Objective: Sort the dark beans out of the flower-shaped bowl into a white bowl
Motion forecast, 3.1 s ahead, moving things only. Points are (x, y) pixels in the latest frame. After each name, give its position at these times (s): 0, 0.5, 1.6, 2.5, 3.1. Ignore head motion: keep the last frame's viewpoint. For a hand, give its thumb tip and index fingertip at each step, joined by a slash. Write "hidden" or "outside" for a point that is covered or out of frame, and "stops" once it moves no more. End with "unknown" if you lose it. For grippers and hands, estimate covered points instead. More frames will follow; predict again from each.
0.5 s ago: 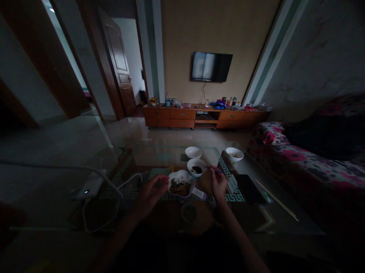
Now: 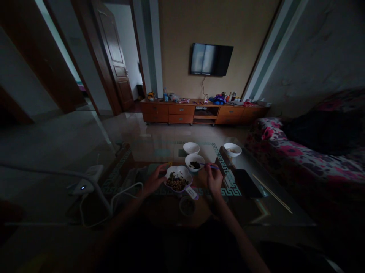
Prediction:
purple tweezers: (210, 165) (206, 170) (186, 176) (189, 174) (196, 170)
left hand: (166, 178)/(166, 166) (169, 166)/(172, 166) (166, 156)/(170, 164) (168, 157)/(170, 164) (173, 166)/(174, 165)
right hand: (208, 165)/(206, 165) (206, 168)/(203, 169) (182, 178)/(182, 178) (186, 174)/(185, 174) (190, 169)/(189, 169)

